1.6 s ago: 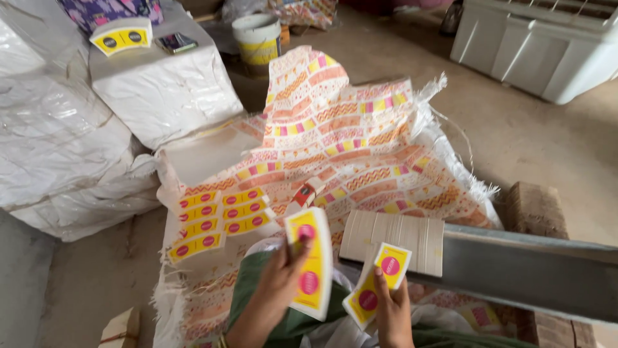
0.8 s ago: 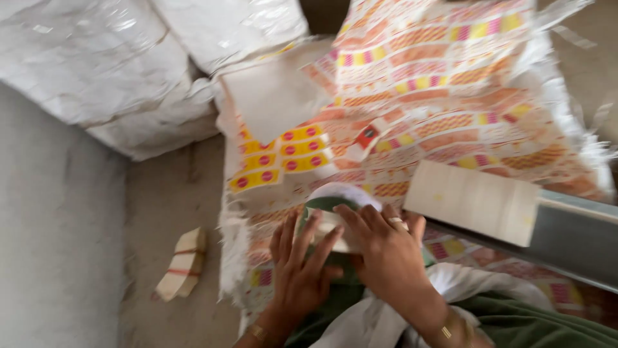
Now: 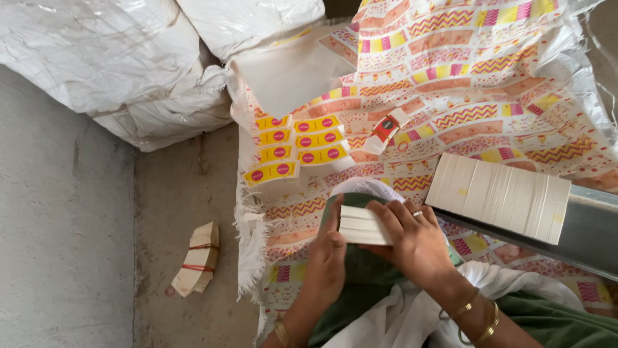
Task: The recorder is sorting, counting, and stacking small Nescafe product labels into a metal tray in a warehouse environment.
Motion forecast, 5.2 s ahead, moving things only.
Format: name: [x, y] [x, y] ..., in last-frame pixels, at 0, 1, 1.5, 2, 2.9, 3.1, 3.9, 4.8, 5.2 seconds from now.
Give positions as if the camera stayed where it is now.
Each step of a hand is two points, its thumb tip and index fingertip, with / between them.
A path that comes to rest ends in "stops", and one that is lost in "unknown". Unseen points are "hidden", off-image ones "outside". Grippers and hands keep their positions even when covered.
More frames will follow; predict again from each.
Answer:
first stack of yellow Nescafe labels: [369, 226] [373, 232] [353, 228] [354, 217] [371, 209] [372, 214] [398, 194] [557, 201] [557, 204]
left hand: [331, 230]/[329, 196] [349, 193]/[342, 178] [339, 240]/[344, 197] [287, 219]/[301, 186] [387, 191]/[368, 162] [378, 187]/[360, 172] [370, 188]/[401, 158] [531, 212]/[535, 181] [542, 236]/[563, 198]
right hand: [372, 250]/[370, 205] [370, 252]/[375, 184] [353, 243]/[364, 202] [361, 238]/[367, 196] [362, 234]/[372, 201] [354, 235]/[378, 196] [409, 223]/[425, 179] [552, 194]/[571, 203] [588, 183]/[576, 189]

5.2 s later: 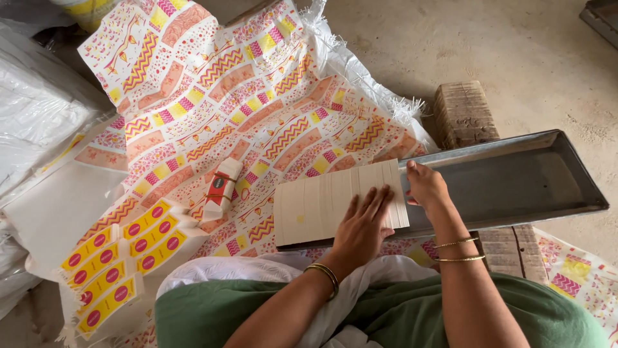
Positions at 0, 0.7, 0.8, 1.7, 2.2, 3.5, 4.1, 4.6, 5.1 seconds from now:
second stack of yellow Nescafe labels: hidden hidden hidden hidden hidden hidden [69, 266] [64, 272] [52, 259]
left hand: [394, 232]/[390, 192] [402, 209]/[392, 169] [401, 206]/[391, 166] [401, 195]/[384, 155] [397, 236]/[397, 190] [112, 277]/[108, 276] [70, 307]/[76, 314] [54, 315]/[48, 314] [67, 309]/[74, 312]
right hand: [408, 163]/[407, 168] [409, 160]/[396, 168] [408, 162]/[395, 169] [400, 172]/[393, 166] [396, 173]/[386, 167] unknown

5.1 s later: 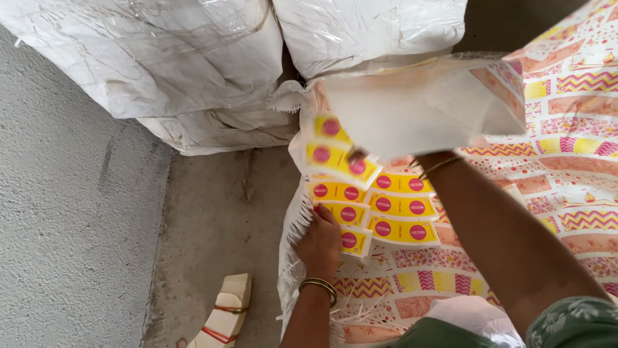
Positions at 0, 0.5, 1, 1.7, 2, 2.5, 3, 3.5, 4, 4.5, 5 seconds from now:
second stack of yellow Nescafe labels: [339, 157] [574, 306] outside outside outside outside outside outside outside outside outside
fanned bunch of yellow Nescafe labels: hidden hidden [396, 271] [422, 310] [422, 310] [422, 310] [422, 310] [422, 310] [410, 295] outside outside
left hand: [323, 207]/[314, 208] [329, 208]/[325, 213] [372, 238]/[368, 236] outside outside outside outside [378, 289]/[355, 279] [406, 298]/[387, 281] outside outside
right hand: [380, 176]/[383, 169] [564, 323]/[547, 301] outside outside outside outside outside outside outside outside outside

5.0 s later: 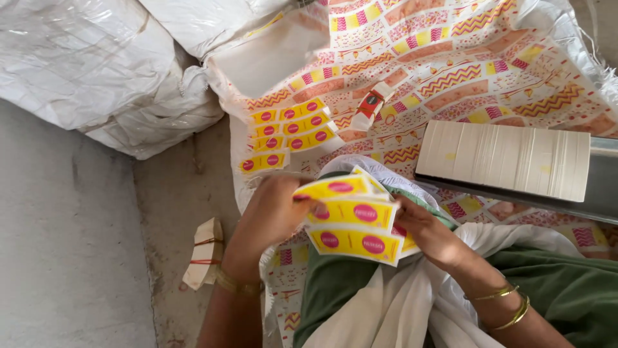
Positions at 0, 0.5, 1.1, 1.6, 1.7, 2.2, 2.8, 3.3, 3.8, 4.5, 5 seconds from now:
second stack of yellow Nescafe labels: [398, 222] [382, 230] [388, 238] [384, 238] [373, 216] [358, 208] [371, 221] [377, 213] [367, 210] [375, 213] [370, 206]
fanned bunch of yellow Nescafe labels: [350, 217] [368, 209] [354, 210] [360, 204] [367, 206] [321, 169] [333, 199] [351, 271] [325, 269] [357, 229] hidden
left hand: [322, 203]/[318, 194] [342, 209]/[334, 206] [322, 264]/[325, 262] [337, 198]/[329, 191] [339, 204]/[335, 201] [290, 175]/[290, 177] [319, 209]/[315, 193] [361, 190]/[370, 175] [311, 250]/[318, 243] [354, 178]/[350, 154] [350, 219]/[338, 229]
right hand: [395, 212]/[382, 201] [376, 221]/[370, 219] [376, 220]/[369, 217] [373, 218]/[368, 213] [374, 215]/[367, 213] [365, 220]/[363, 213] [374, 214]/[363, 200] [373, 211]/[362, 193] [369, 217]/[361, 192] [375, 211]/[366, 192] [370, 208]/[374, 190]

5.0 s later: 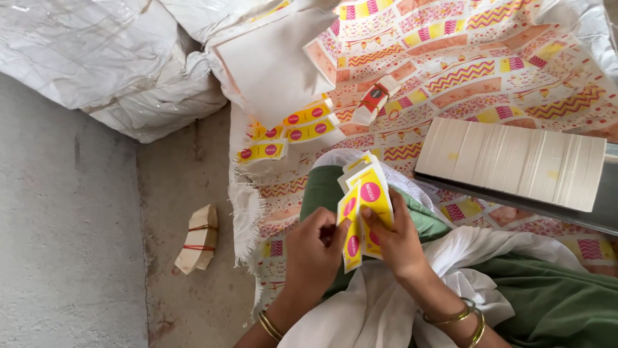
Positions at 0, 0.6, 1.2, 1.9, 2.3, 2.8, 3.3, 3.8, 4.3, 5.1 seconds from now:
second stack of yellow Nescafe labels: [367, 208] [371, 214] [327, 207] [341, 206] [364, 205] [360, 213] [350, 203] [327, 195] [325, 195] [353, 202]
left hand: [345, 220]/[332, 230] [363, 215]/[357, 221] [313, 231]/[284, 186] [288, 220]/[288, 176] [344, 170]/[337, 158] [336, 173]/[332, 159] [331, 170]/[328, 154] [271, 192]/[285, 167] [277, 201]/[291, 173] [334, 167]/[331, 158]
right hand: [367, 210]/[373, 191] [396, 205]/[366, 192] [338, 223]/[336, 182] [338, 221]/[350, 187] [399, 195]/[392, 161] [351, 216]/[357, 163] [340, 215]/[354, 186] [331, 210]/[343, 175] [333, 213]/[342, 179] [344, 215]/[361, 184]

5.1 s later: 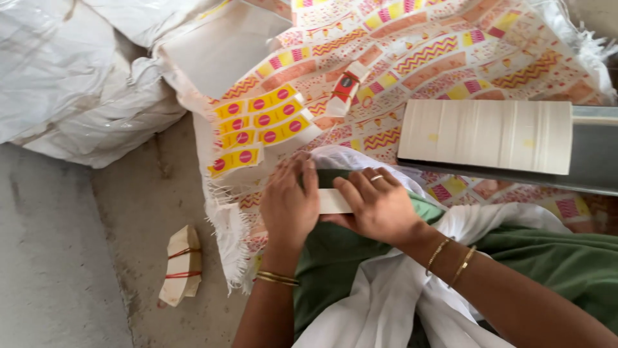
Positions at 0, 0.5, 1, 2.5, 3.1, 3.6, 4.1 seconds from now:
second stack of yellow Nescafe labels: [334, 201] [323, 199] [496, 116] [544, 141] [539, 139] hidden hidden
left hand: [310, 167]/[306, 157] [307, 212]/[315, 182] [437, 101]/[462, 63] [548, 178]/[557, 128] [543, 148]/[545, 110] [468, 143]/[464, 116] [251, 176]/[234, 147]
right hand: [327, 216]/[340, 182] [328, 213]/[344, 183] [502, 137]/[521, 120] [558, 113]/[562, 125] [535, 124]/[526, 128] [546, 134]/[538, 140] [496, 137]/[470, 141]

